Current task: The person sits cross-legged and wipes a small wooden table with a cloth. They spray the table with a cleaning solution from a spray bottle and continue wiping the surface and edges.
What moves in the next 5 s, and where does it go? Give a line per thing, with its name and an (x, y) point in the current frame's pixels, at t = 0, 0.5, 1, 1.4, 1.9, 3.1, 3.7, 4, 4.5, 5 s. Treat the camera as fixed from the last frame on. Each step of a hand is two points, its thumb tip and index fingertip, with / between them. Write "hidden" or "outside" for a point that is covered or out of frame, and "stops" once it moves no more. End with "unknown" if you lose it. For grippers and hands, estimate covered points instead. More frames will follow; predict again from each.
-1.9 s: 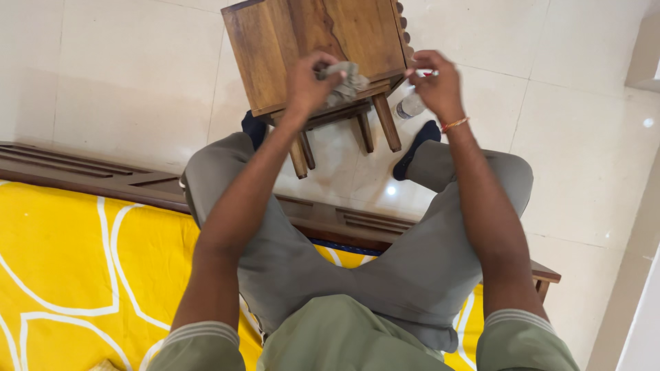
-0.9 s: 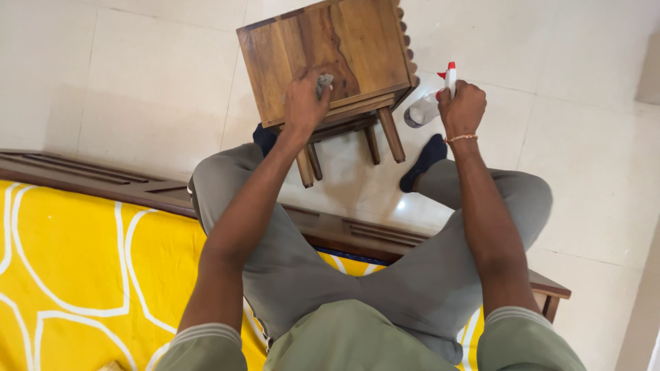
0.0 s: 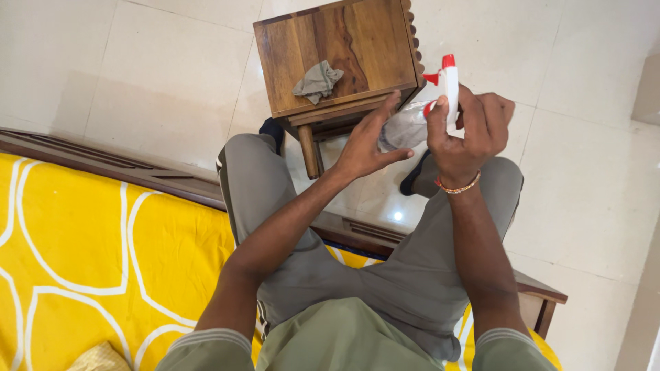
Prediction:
clear spray bottle with red and white trigger: (418, 118) (380, 146) (383, 151) (392, 154) (385, 161) (368, 124) (377, 123) (377, 135) (380, 161) (392, 136)
left hand: (412, 157)/(392, 93) (387, 160)/(372, 128) (392, 156)/(377, 137) (400, 162)/(383, 151) (393, 168)/(378, 155) (375, 131)/(363, 112) (384, 129)/(373, 111) (385, 143)/(371, 127) (389, 167)/(378, 154) (400, 151)/(385, 128)
right hand: (444, 95)/(450, 91) (375, 116)/(400, 72) (379, 97)/(382, 101) (395, 105)/(400, 114) (381, 113)/(385, 117) (356, 71)/(361, 75) (372, 68)/(381, 76) (368, 88)/(375, 89) (367, 119)/(373, 118) (393, 117)/(400, 87)

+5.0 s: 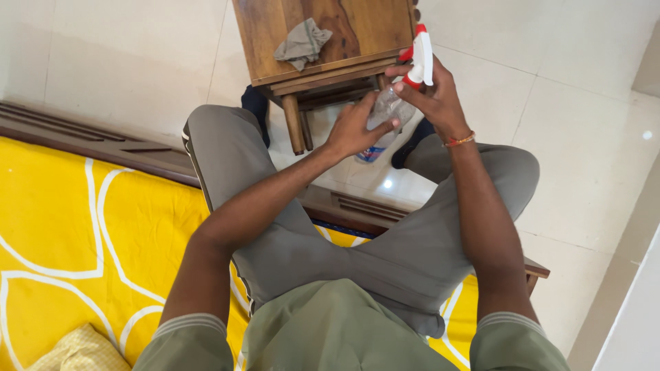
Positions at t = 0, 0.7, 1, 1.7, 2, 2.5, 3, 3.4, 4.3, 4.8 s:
grey cloth: (302, 43) (302, 43) (302, 43) (302, 43) (302, 43) (302, 43) (302, 43) (323, 20) (316, 2) outside
clear spray bottle with red and white trigger: (391, 108) (473, 67) (460, 69) (446, 58) (444, 55) (453, 56) (437, 57) stops
left hand: (398, 125)/(383, 100) (465, 81)/(461, 43) (446, 70)/(450, 41) (436, 72)/(444, 42) (437, 69)/(439, 39) (437, 77)/(454, 47) (372, 46)/(385, 23) (309, 26)/outside outside outside
right hand: (395, 88)/(403, 54) (488, 60)/(495, 47) (456, 56)/(464, 48) (441, 61)/(448, 40) (439, 56)/(446, 36) (451, 72)/(468, 47) (477, 44)/(487, 17) (423, 4)/outside (321, 2)/outside outside

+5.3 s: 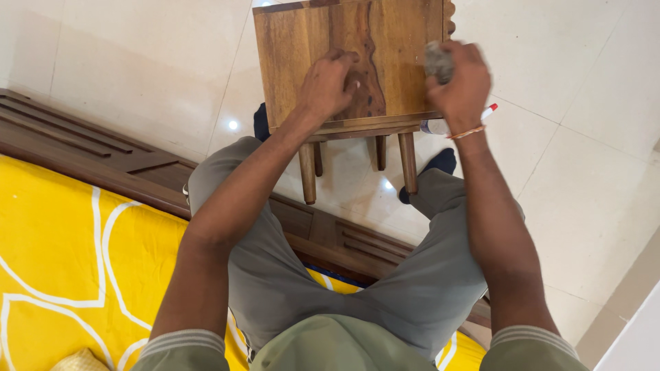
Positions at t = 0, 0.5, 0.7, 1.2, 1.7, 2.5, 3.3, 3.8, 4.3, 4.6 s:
grey cloth: (439, 62) (409, 79) (408, 79) (418, 77) (408, 76) (440, 80) (443, 66) (364, 84) (441, 53) (428, 52)
left hand: (352, 85)/(354, 59) (358, 99)/(359, 66) (356, 99)/(358, 66) (356, 101)/(359, 67) (355, 101)/(359, 71) (349, 100)/(355, 66) (351, 99)/(355, 65) (336, 87)/(328, 47) (331, 96)/(324, 56) (325, 92)/(323, 57)
right hand: (434, 74)/(441, 50) (410, 102)/(406, 74) (418, 96)/(411, 76) (417, 88)/(419, 76) (406, 89)/(408, 66) (447, 87)/(439, 77) (449, 75)/(443, 55) (361, 104)/(357, 91) (441, 74)/(442, 44) (436, 67)/(431, 42)

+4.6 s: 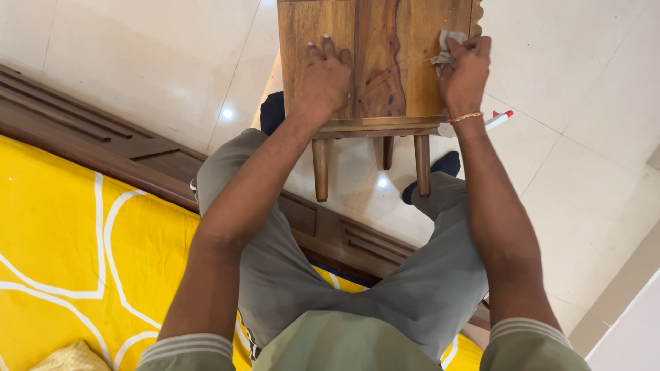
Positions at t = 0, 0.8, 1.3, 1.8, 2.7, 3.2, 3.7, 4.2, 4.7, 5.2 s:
grey cloth: (447, 50) (390, 52) (398, 42) (456, 6) outside outside outside outside outside (462, 18)
right hand: (452, 66)/(450, 41) (399, 79)/(387, 58) (400, 61)/(394, 41) (463, 23)/outside (450, 11)/outside (427, 9)/outside (376, 19)/outside (374, 21)/outside (451, 25)/outside (462, 45)/(456, 13)

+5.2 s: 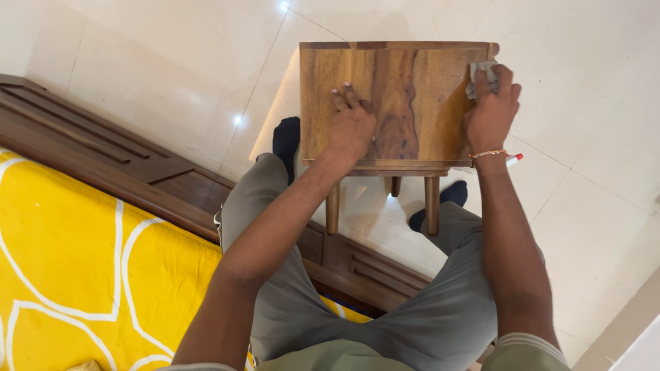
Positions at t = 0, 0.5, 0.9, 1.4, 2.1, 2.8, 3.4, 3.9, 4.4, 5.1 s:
grey cloth: (483, 78) (462, 114) (425, 139) (467, 88) (427, 68) (443, 112) (421, 144) (437, 116) (426, 118) (419, 123)
left hand: (365, 135)/(355, 101) (361, 135)/(352, 110) (368, 139)/(351, 104) (369, 139)/(354, 102) (368, 135)/(356, 103) (367, 137)/(351, 100) (362, 134)/(354, 106) (363, 136)/(361, 113) (359, 133)/(352, 109) (363, 130)/(361, 113)
right hand: (482, 103)/(477, 73) (452, 138)/(446, 109) (412, 160)/(409, 135) (469, 105)/(463, 81) (425, 90)/(412, 65) (432, 141)/(428, 135) (418, 154)/(420, 134) (442, 124)/(436, 105) (435, 133)/(423, 106) (419, 134)/(408, 122)

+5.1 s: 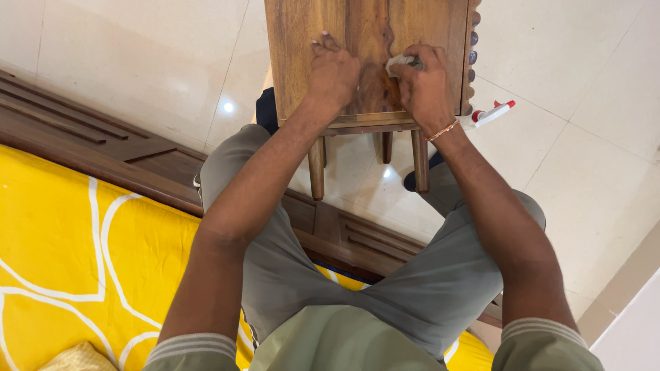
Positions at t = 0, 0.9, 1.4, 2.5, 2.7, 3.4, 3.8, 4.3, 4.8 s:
grey cloth: (402, 64) (405, 66) (446, 22) outside outside (376, 70) (377, 100) (477, 9) outside
left hand: (346, 83)/(343, 64) (341, 81)/(337, 62) (339, 84)/(332, 54) (340, 90)/(339, 55) (338, 87)/(338, 56) (347, 89)/(337, 61) (340, 87)/(327, 55) (343, 87)/(324, 46) (338, 78)/(328, 46)
right hand: (403, 77)/(390, 64) (401, 79)/(392, 65) (445, 36)/(438, 16) outside outside (375, 87)/(364, 69) (385, 115)/(367, 101) (486, 14)/outside outside

